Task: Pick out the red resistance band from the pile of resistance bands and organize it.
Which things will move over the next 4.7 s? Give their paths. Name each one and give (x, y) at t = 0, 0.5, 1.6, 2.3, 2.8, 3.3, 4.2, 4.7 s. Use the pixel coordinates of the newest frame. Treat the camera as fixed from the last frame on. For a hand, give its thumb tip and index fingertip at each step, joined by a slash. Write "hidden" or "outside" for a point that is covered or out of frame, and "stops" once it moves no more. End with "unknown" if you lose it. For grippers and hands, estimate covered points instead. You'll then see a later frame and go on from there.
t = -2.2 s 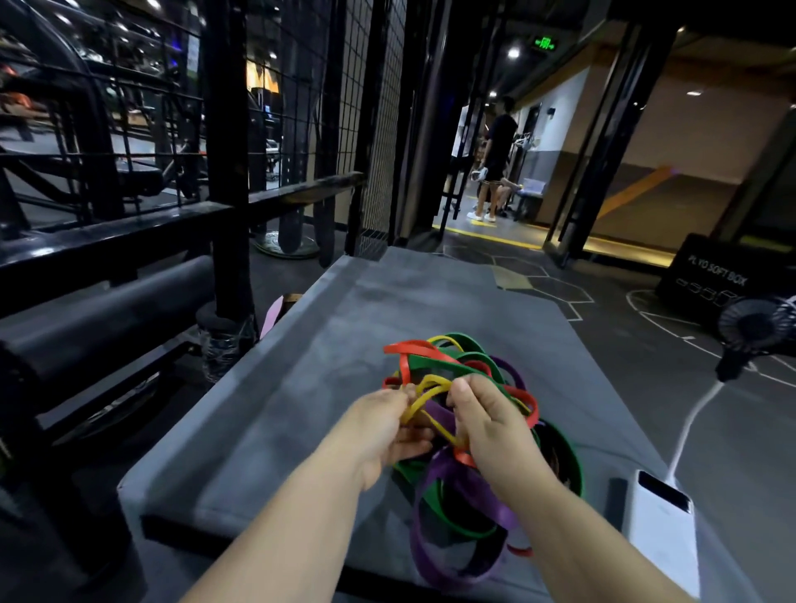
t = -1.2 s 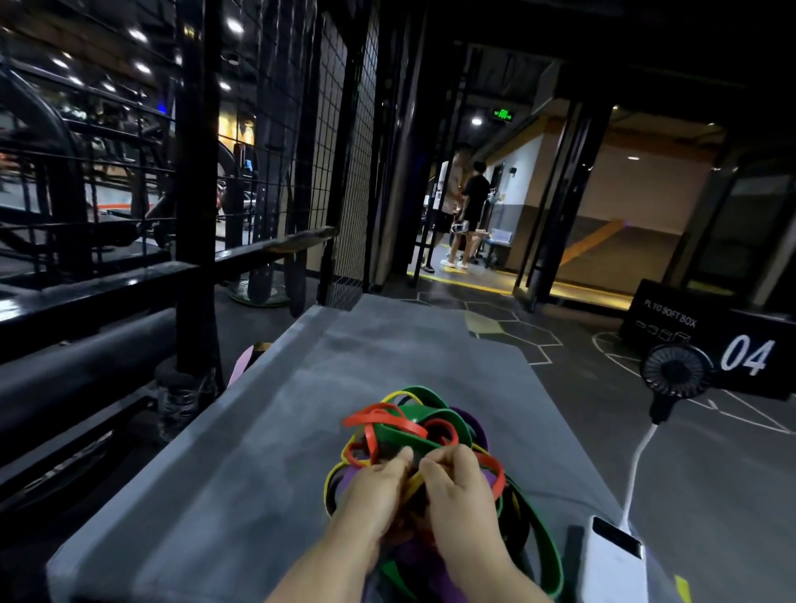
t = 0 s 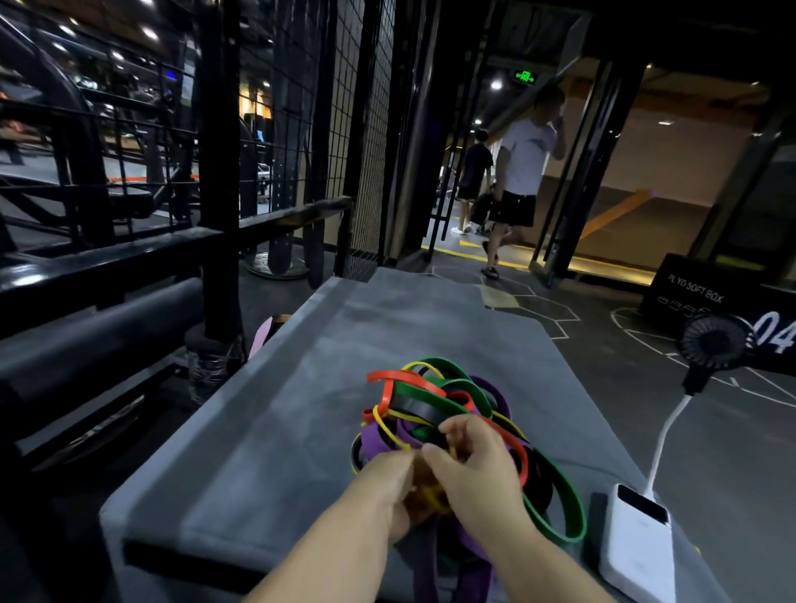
yellow resistance band: (398, 441) (393, 449) (388, 389) (359, 370) (348, 411) (373, 416) (365, 390) (350, 402)
red resistance band: (404, 379) (404, 379) (484, 400) (514, 400) (514, 400) (514, 400) (440, 391) (450, 380)
green resistance band: (442, 392) (419, 392) (502, 374) (434, 446) (434, 446) (434, 446) (461, 447) (451, 424)
black resistance band: (417, 408) (407, 406) (462, 396) (431, 461) (431, 461) (431, 461) (475, 373) (474, 385)
left hand: (440, 469)/(453, 467) (374, 414)/(403, 440) (332, 359)/(340, 390) (310, 348)/(318, 357) (332, 352)/(321, 374) (379, 427)/(356, 425) (324, 380)/(313, 392) (335, 385)/(321, 399)
right hand: (426, 448)/(439, 436) (408, 413)/(437, 388) (458, 332)/(475, 343) (446, 357)/(445, 358) (385, 399)/(379, 393) (389, 416)/(402, 405) (465, 382)/(455, 374) (372, 413)/(381, 410)

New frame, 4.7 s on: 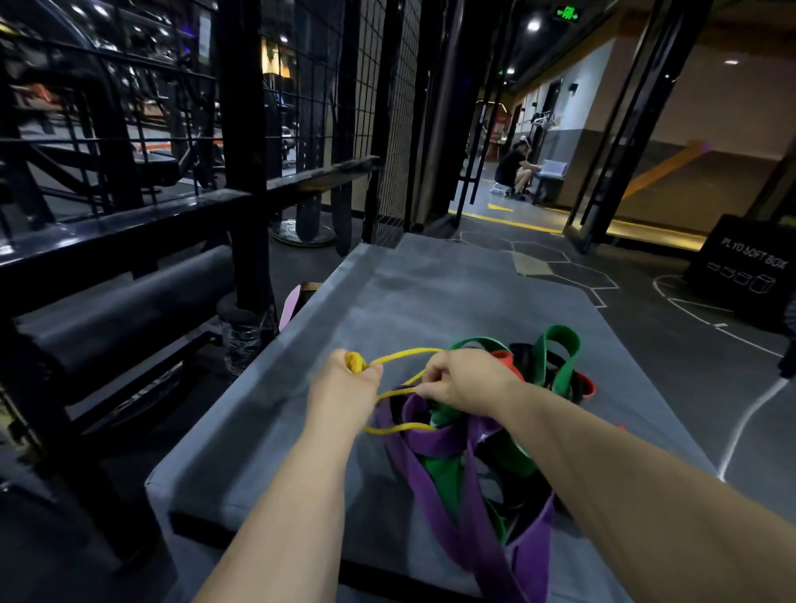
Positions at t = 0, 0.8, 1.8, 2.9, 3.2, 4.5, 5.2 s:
yellow resistance band: (392, 379) (534, 320) (533, 374) (620, 15) (625, 9) (561, 212) (614, 114)
red resistance band: (507, 364) (507, 364) (507, 364) (620, 133) (758, 60) outside outside
green resistance band: (510, 429) (510, 429) (510, 429) (633, 184) (720, 147) (599, 348) (599, 348)
purple resistance band: (473, 497) (473, 497) (473, 497) (540, 228) (580, 225) (560, 344) (560, 344)
black resistance band: (529, 363) (529, 363) (529, 363) (605, 281) (651, 229) outside outside
left hand: (376, 361)/(361, 376) (416, 368)/(398, 367) (478, 357)/(445, 356) (554, 143)/(550, 146) (592, 136)/(598, 148) (589, 129)/(603, 127) (555, 257)/(544, 258)
right hand: (416, 391)/(425, 387) (664, 141)/(645, 153) (564, 433)/(605, 395) outside outside (543, 207)/(533, 217) (676, 8)/(653, 35)

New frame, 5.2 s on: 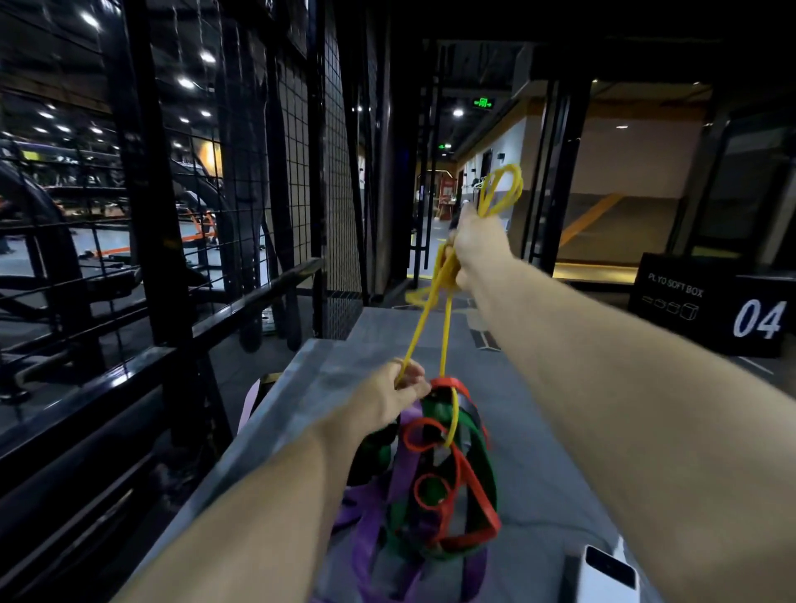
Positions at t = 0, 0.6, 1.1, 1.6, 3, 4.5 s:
yellow resistance band: (445, 274) (452, 389) (424, 482) (460, 394) (486, 336) (477, 515)
red resistance band: (454, 472) (454, 472) (454, 472) (449, 527) (459, 452) (433, 588)
green resistance band: (435, 472) (435, 472) (435, 472) (384, 526) (421, 443) (363, 497)
purple resistance band: (386, 504) (386, 504) (386, 504) (389, 577) (381, 523) outside
black resistance band: (435, 497) (435, 497) (435, 497) (413, 594) (426, 471) outside
left hand: (426, 382)/(422, 381) (373, 397)/(384, 410) (390, 471)/(387, 451) (399, 480)/(383, 437) (380, 369)/(375, 370) (444, 583)/(449, 526)
right hand: (467, 206)/(459, 220) (427, 390)/(452, 370) (421, 519)/(432, 494) (446, 409)/(457, 399) (490, 306)/(489, 314) (459, 543)/(463, 534)

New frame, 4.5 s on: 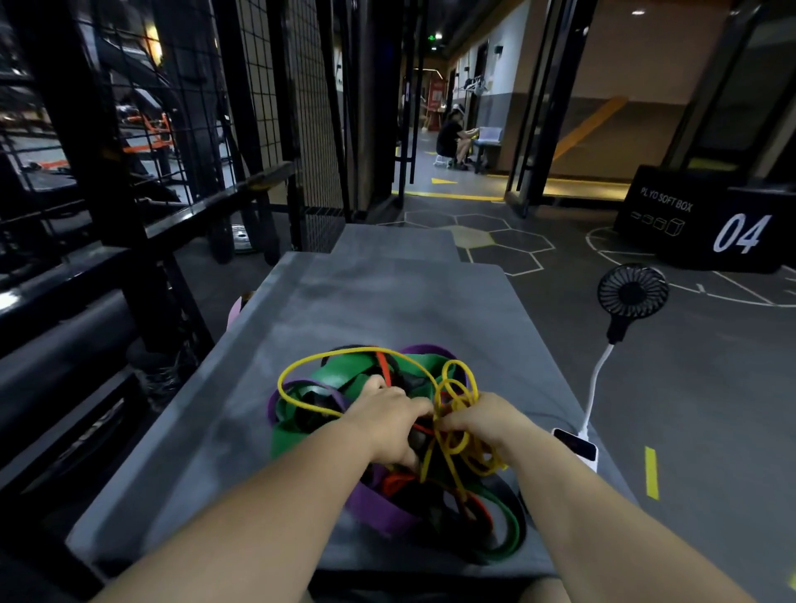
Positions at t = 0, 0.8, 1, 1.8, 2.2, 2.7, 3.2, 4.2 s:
yellow resistance band: (454, 404) (480, 342) (468, 369) (437, 389) (473, 347) (474, 342) (489, 340) (486, 312)
red resistance band: (410, 466) (411, 362) (406, 369) (446, 420) (477, 390) (480, 393) (493, 403) (493, 441)
green resistance band: (342, 392) (384, 420) (398, 441) (389, 466) (400, 436) (394, 450) (392, 437) (392, 437)
purple resistance band: (373, 504) (353, 440) (348, 448) (341, 473) stops
black resistance band: (442, 510) (366, 429) (373, 455) (436, 477) (444, 453) (402, 357) (402, 354) (374, 369)
left hand: (422, 462)/(427, 415) (357, 318)/(375, 288) (367, 357)/(385, 325) (392, 394)/(422, 357) (398, 377)/(400, 323) (340, 366)/(323, 335) (286, 359)/(274, 369) (372, 262)/(392, 269)
right hand: (436, 428)/(441, 421) (459, 334)/(468, 345) (438, 349)/(447, 349) (420, 376)/(438, 384) (464, 328)/(467, 335) (468, 324)/(475, 322) (511, 308)/(511, 316) (513, 258)/(519, 276)

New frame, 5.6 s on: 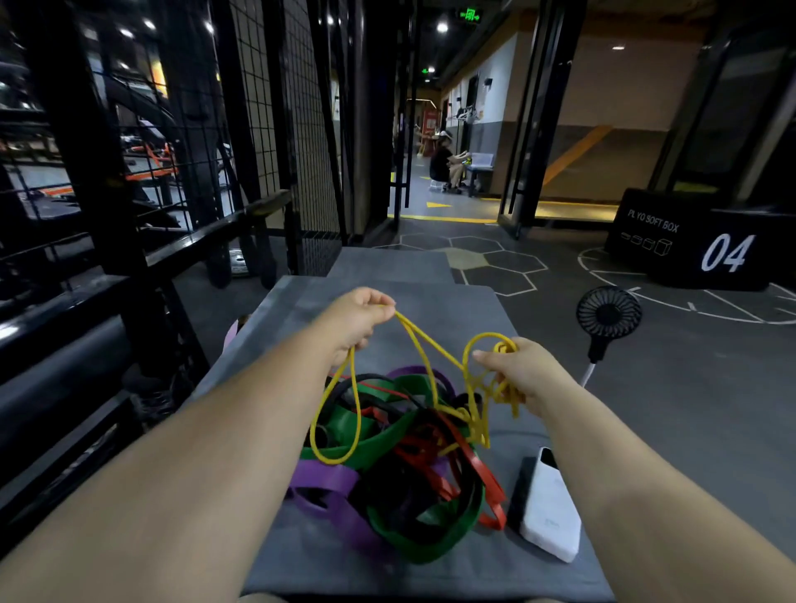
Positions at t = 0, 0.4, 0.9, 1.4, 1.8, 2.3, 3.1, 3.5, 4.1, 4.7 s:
yellow resistance band: (454, 379) (402, 346) (367, 315) (374, 305) (364, 335) (409, 329) (393, 264) (367, 277) (362, 249) (379, 228)
red resistance band: (454, 460) (454, 460) (454, 460) (454, 460) (454, 460) (454, 460) (454, 460) (454, 460) (454, 460) (419, 355)
green resistance band: (392, 460) (392, 460) (392, 460) (392, 460) (392, 460) (392, 460) (392, 460) (392, 460) (392, 460) (333, 395)
black resistance band: (379, 398) (379, 398) (379, 398) (379, 398) (379, 398) (379, 398) (379, 398) (379, 398) (379, 398) (366, 376)
left hand: (389, 308)/(392, 308) (328, 228)/(330, 232) (329, 215)/(335, 213) (348, 212)/(344, 205) (353, 240)/(346, 247) (424, 298)/(414, 303) (384, 171)/(391, 193) (337, 187)/(345, 206) (338, 136)/(345, 152) (394, 186)/(350, 179)
right hand: (469, 352)/(495, 358) (466, 337)/(475, 363) (400, 370)/(430, 348) (380, 356)/(386, 375) (422, 333)/(426, 354) (416, 266)/(412, 291) (396, 349)/(405, 349) (468, 286)/(465, 311) (366, 345)/(373, 325) (409, 221)/(398, 233)

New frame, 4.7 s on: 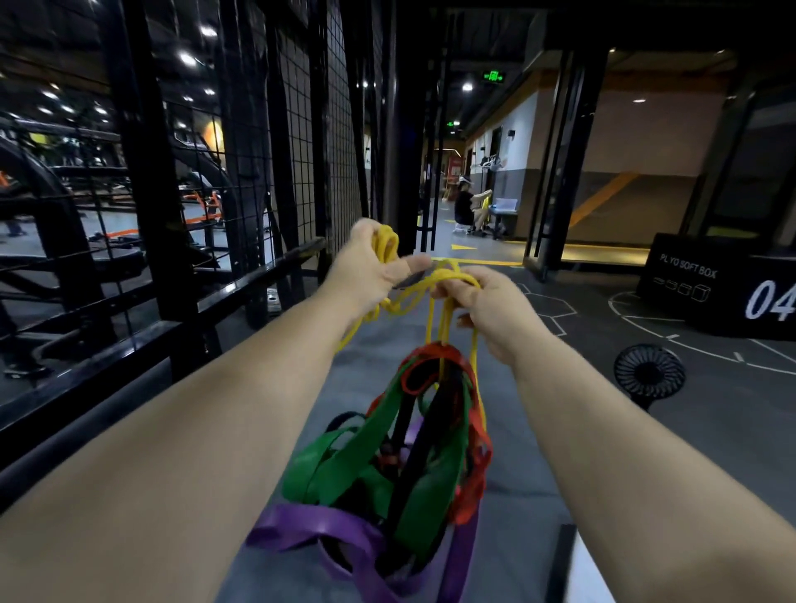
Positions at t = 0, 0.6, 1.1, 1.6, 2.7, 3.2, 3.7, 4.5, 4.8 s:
yellow resistance band: (417, 286) (423, 360) (435, 380) (427, 404) (400, 392) (408, 396) (412, 441) (406, 421) (410, 363)
red resistance band: (470, 429) (468, 475) (469, 493) (458, 505) (412, 518) (437, 494) (427, 526) (396, 485) (383, 450)
green resistance band: (392, 466) (414, 494) (431, 504) (434, 498) (435, 490) (422, 488) (439, 520) (455, 503) (446, 459)
black resistance band: (420, 448) (426, 469) (427, 480) (430, 486) (404, 484) (410, 482) (439, 507) (444, 496) (429, 440)
left hand: (432, 249)/(391, 241) (453, 363)/(425, 336) (471, 388)/(447, 356) (455, 392)/(463, 386) (436, 352)/(437, 348) (434, 364)/(431, 368) (431, 417)/(421, 414) (420, 397)/(409, 399) (415, 332)/(407, 333)
right hand: (445, 279)/(435, 290) (426, 336)/(433, 340) (426, 346)/(437, 337) (419, 350)/(438, 348) (410, 421)/(426, 401) (445, 430)/(441, 395) (452, 467)/(442, 417) (441, 435)/(453, 393) (442, 370)/(454, 362)

